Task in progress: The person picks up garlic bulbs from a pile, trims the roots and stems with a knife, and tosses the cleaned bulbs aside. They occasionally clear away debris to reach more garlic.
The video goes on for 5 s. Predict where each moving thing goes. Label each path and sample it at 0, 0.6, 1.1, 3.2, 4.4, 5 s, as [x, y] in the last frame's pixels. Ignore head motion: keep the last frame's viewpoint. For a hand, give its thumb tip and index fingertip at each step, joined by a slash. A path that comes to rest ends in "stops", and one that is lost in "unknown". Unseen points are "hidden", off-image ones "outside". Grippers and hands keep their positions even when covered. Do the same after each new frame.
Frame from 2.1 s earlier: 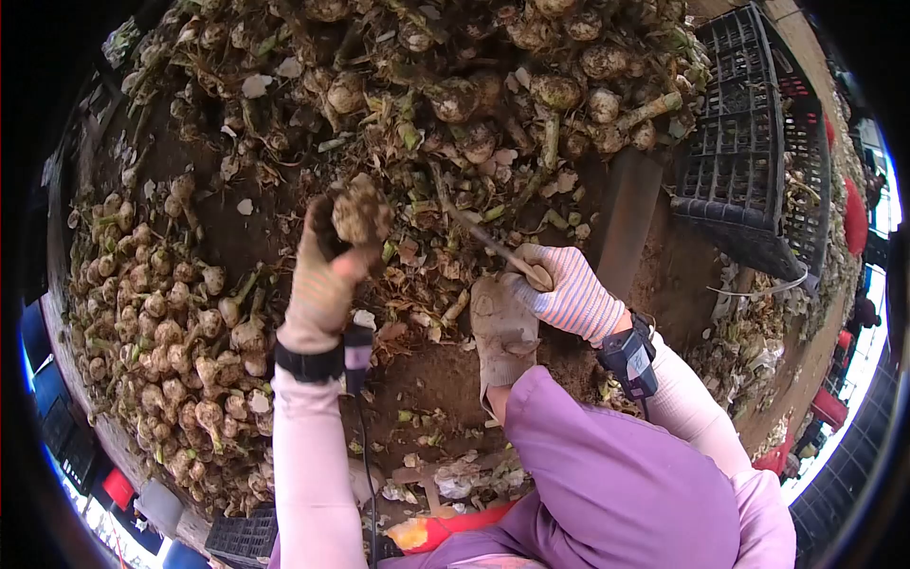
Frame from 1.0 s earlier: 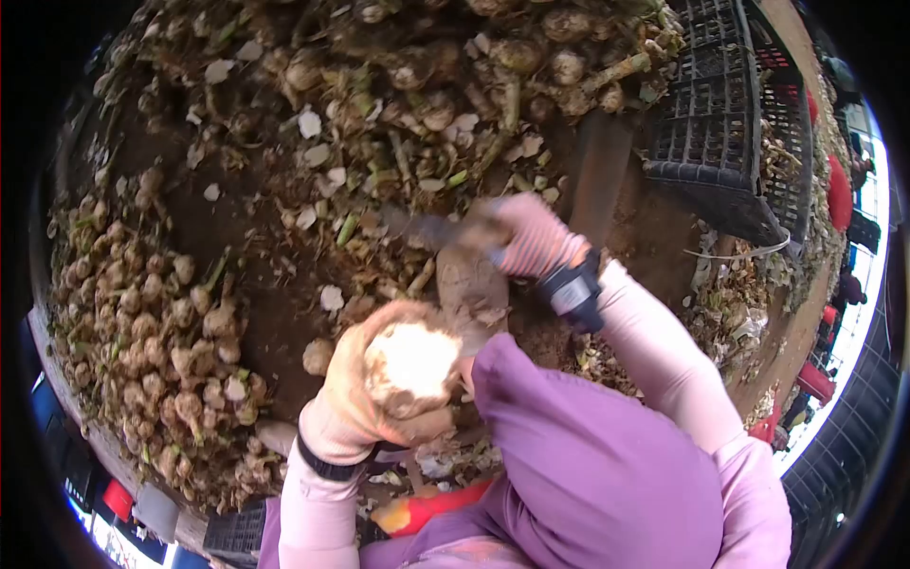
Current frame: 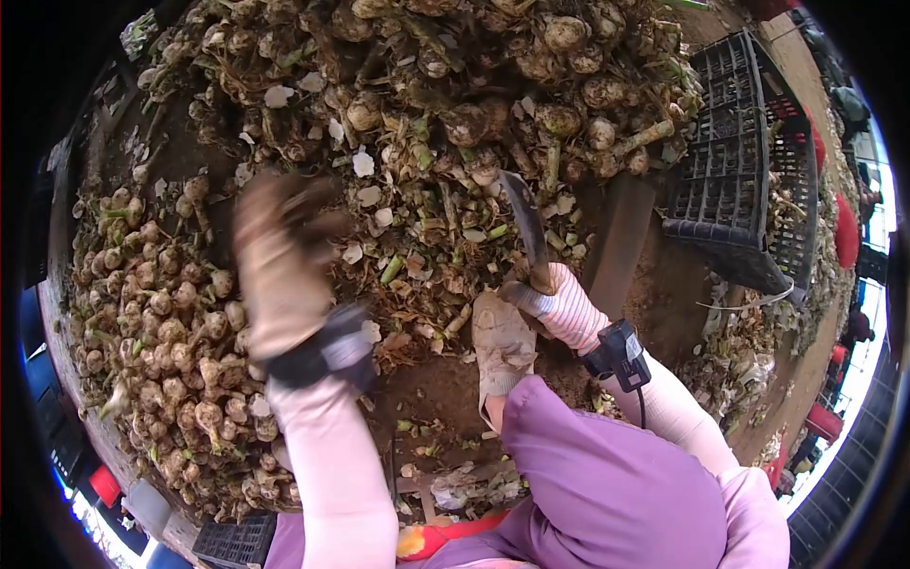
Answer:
curved knife: [529, 235] [504, 252] [434, 334] [509, 239] [446, 365] [475, 300]
garlic bulb: [363, 114] [455, 238] [406, 305] hidden hidden hidden
garlic bulb: hidden [388, 198] [388, 198] [385, 201] [420, 337] [450, 424]
left hand: [307, 202]/[289, 186] [427, 332]/[388, 251] [450, 332]/[417, 284] [400, 217]/[375, 181] [446, 376]/[456, 326] [461, 443]/[475, 400]
right hand: [507, 293]/[510, 296] [498, 283]/[508, 278] [496, 333]/[480, 307] [511, 295]/[509, 290] [501, 341]/[487, 318] [514, 313]/[498, 291]

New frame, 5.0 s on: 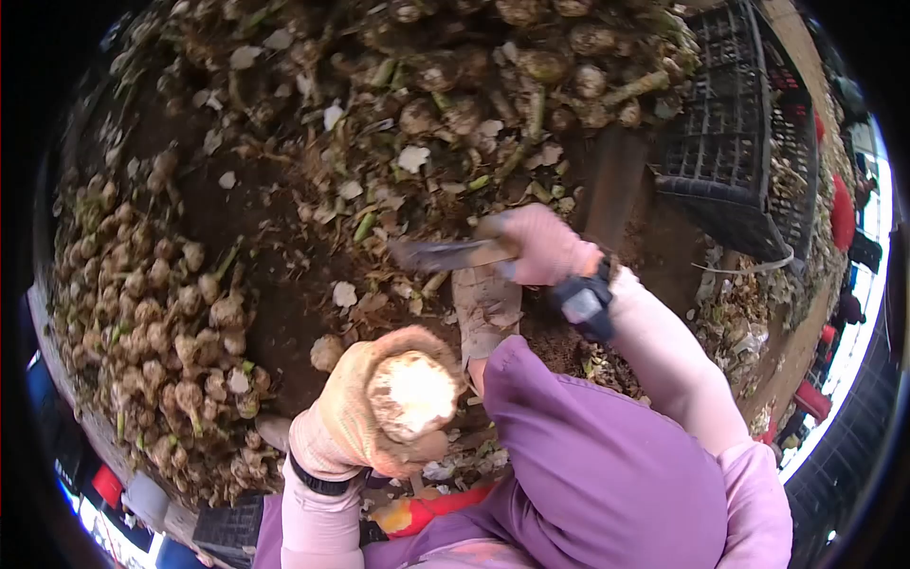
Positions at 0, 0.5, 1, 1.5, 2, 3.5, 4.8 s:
curved knife: [452, 255] [494, 250] [514, 194] [536, 180] [511, 201] [416, 297] [431, 243]
garlic bulb: [412, 394] [342, 290] hidden hidden hidden hidden hidden
garlic bulb: [418, 117] [418, 117] [418, 117] [423, 156] hidden [409, 263] hidden
left hand: [433, 414]/[447, 364] [305, 266]/[318, 253] [107, 328]/[114, 270] [443, 196]/[414, 146] [410, 230]/[397, 179] [450, 312]/[405, 229] [141, 407]/[131, 362]
right hand: [495, 269]/[477, 245] [475, 276]/[475, 268] [498, 265]/[495, 264] [510, 240]/[510, 246] [505, 256]/[504, 252] [491, 295]/[479, 263] [477, 272]/[471, 251]

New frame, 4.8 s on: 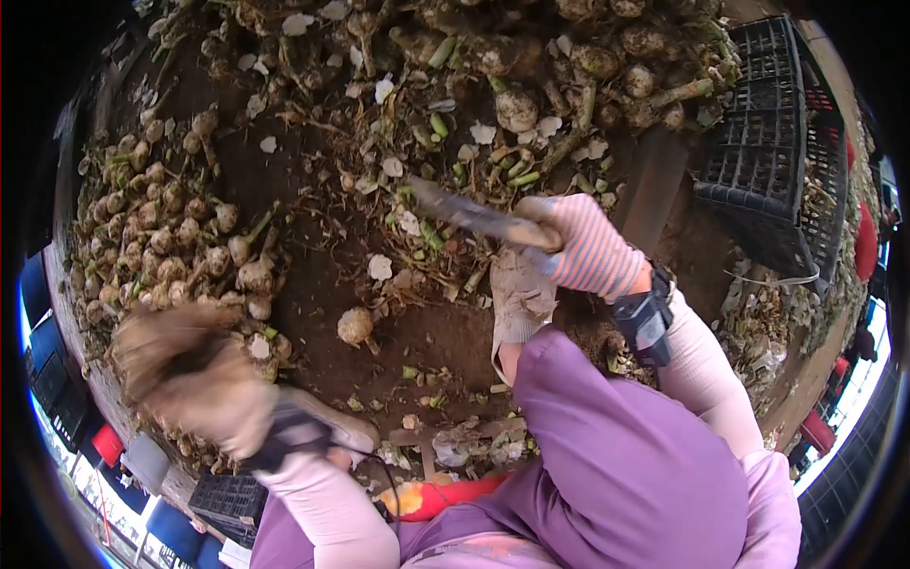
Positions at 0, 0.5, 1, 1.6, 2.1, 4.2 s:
curved knife: [481, 219] [506, 220] [595, 185] [555, 217] [533, 222] [593, 198]
garlic bulb: [355, 326] [316, 328] hidden hidden hidden hidden
garlic bulb: [516, 110] [516, 110] [516, 110] [475, 222] [460, 277] hidden
left hand: [156, 357]/[152, 310] [321, 336]/[304, 314] [472, 146]/[480, 105] [502, 245]/[457, 180] [420, 249]/[464, 232] [389, 214]/[364, 165]
right hand: [524, 252]/[520, 231] [538, 255]/[532, 226] [590, 228]/[592, 213] [576, 253]/[581, 241] [534, 261]/[533, 247] [579, 241]/[577, 234]

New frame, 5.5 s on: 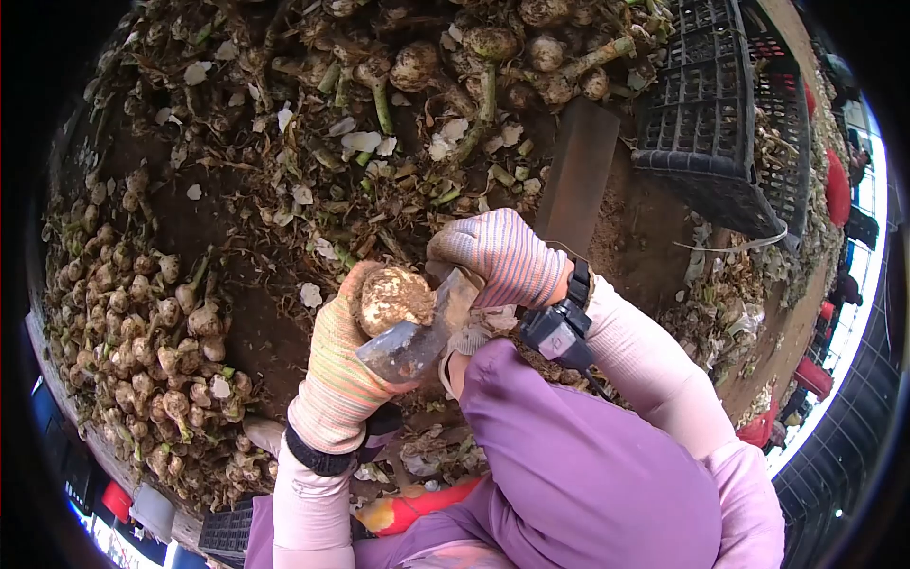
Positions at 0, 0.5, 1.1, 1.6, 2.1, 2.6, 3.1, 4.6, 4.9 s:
curved knife: [424, 334] [443, 218] [613, 134] [592, 152] [442, 251] [462, 214] [371, 323] [470, 190] [398, 261]
garlic bulb: [397, 300] [263, 295] hidden hidden hidden hidden hidden hidden hidden
small garlic bulb: [482, 227] [482, 227] [482, 227] [436, 234] [372, 269] [314, 299] [351, 282] hidden hidden
garlic bulb with loose skin: hidden hidden hidden hidden hidden hidden hidden [335, 126] [340, 216]
left hand: [441, 357]/[395, 275] [235, 289]/[289, 249] [290, 275]/[285, 224] [442, 239]/[444, 201] [357, 282]/[377, 245] [346, 341]/[311, 238] [348, 307]/[343, 257] [372, 132]/[347, 106] [363, 260]/[325, 191]
right hand: [459, 277]/[444, 255] [440, 278]/[436, 267] [543, 193]/[540, 197] [534, 208]/[532, 208] [465, 284]/[459, 266] [458, 277]/[463, 267] [448, 304]/[431, 275] [468, 236]/[477, 228] [466, 264]/[457, 236]

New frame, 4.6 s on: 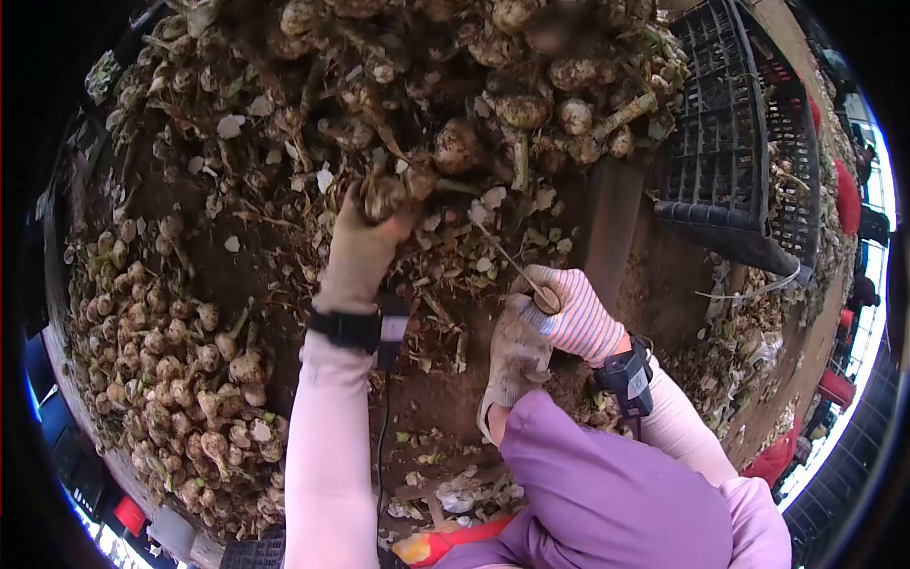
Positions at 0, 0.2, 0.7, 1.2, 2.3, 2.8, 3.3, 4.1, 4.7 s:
curved knife: [512, 262] [449, 331] [453, 379] [507, 281] [574, 238] [432, 368] [445, 404] [419, 389] [511, 310]
garlic bulb with loose skin: [381, 196] [396, 294] [435, 354] [400, 381] hidden hidden hidden hidden hidden
garlic bulb: [419, 181] [419, 181] [419, 181] [419, 181] [396, 139] [394, 331] [424, 380] [398, 356] [357, 396]
left hand: [418, 206]/[390, 175] [419, 334]/[380, 269] [452, 388]/[429, 331] [383, 361]/[401, 335] [370, 138]/[406, 138] [409, 345]/[406, 306] [443, 400]/[423, 353] [436, 385]/[423, 350] [339, 413]/[356, 345]
right hand: [512, 306]/[518, 297] [511, 333]/[503, 308] [509, 347]/[494, 323] [519, 327]/[518, 309] [540, 301]/[542, 306] [502, 353]/[486, 325] [480, 355]/[471, 332] [488, 368]/[466, 343] [491, 330]/[491, 321]

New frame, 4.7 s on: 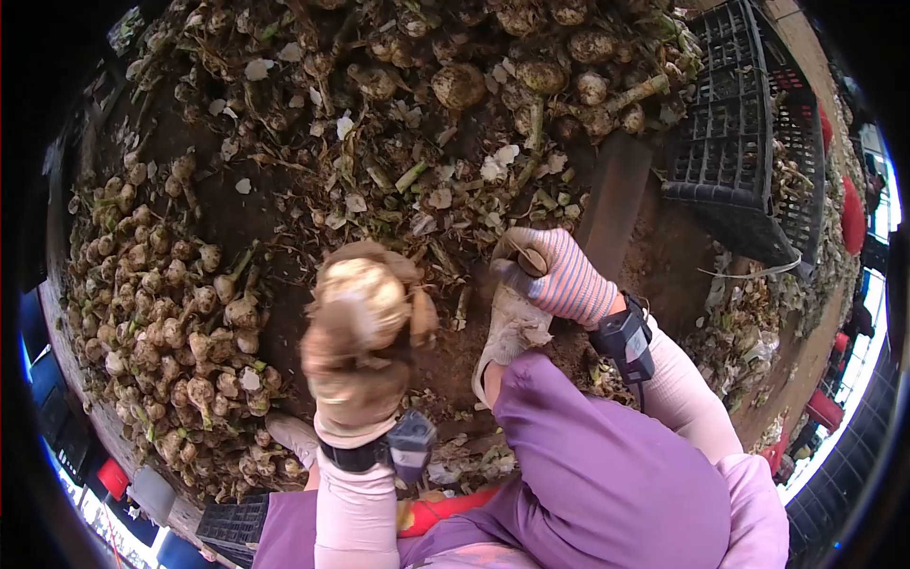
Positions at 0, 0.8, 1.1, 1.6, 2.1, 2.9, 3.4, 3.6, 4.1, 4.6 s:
curved knife: [520, 253] [552, 183] [568, 178] [463, 290] [452, 345] [474, 247] [471, 241] [499, 221] [616, 181] [504, 235]
large garlic bulb: [458, 85] [458, 85] [477, 78] [430, 254] [440, 293] [376, 326] [361, 323] [172, 375] hidden hidden
garlic bulb with long stem: [540, 77] [540, 77] [540, 77] [540, 77] [540, 77] [540, 77] [540, 77] [540, 77] [543, 76] [450, 217]
left hand: [342, 310]/[367, 252] [292, 159]/[295, 138] [478, 95]/[469, 98] [464, 317]/[440, 244] [482, 331]/[483, 292] [316, 373]/[370, 284] [319, 323]/[351, 257] [184, 365]/[184, 305] [544, 129]/[496, 85] [492, 270]/[450, 202]
right hand: [499, 271]/[500, 263] [519, 252]/[519, 258] [542, 236]/[540, 242] [530, 290]/[519, 264] [501, 305]/[492, 282] [512, 266]/[504, 246] [458, 294]/[459, 283] [490, 284]/[491, 284] [572, 231]/[569, 234] [554, 267]/[540, 233]

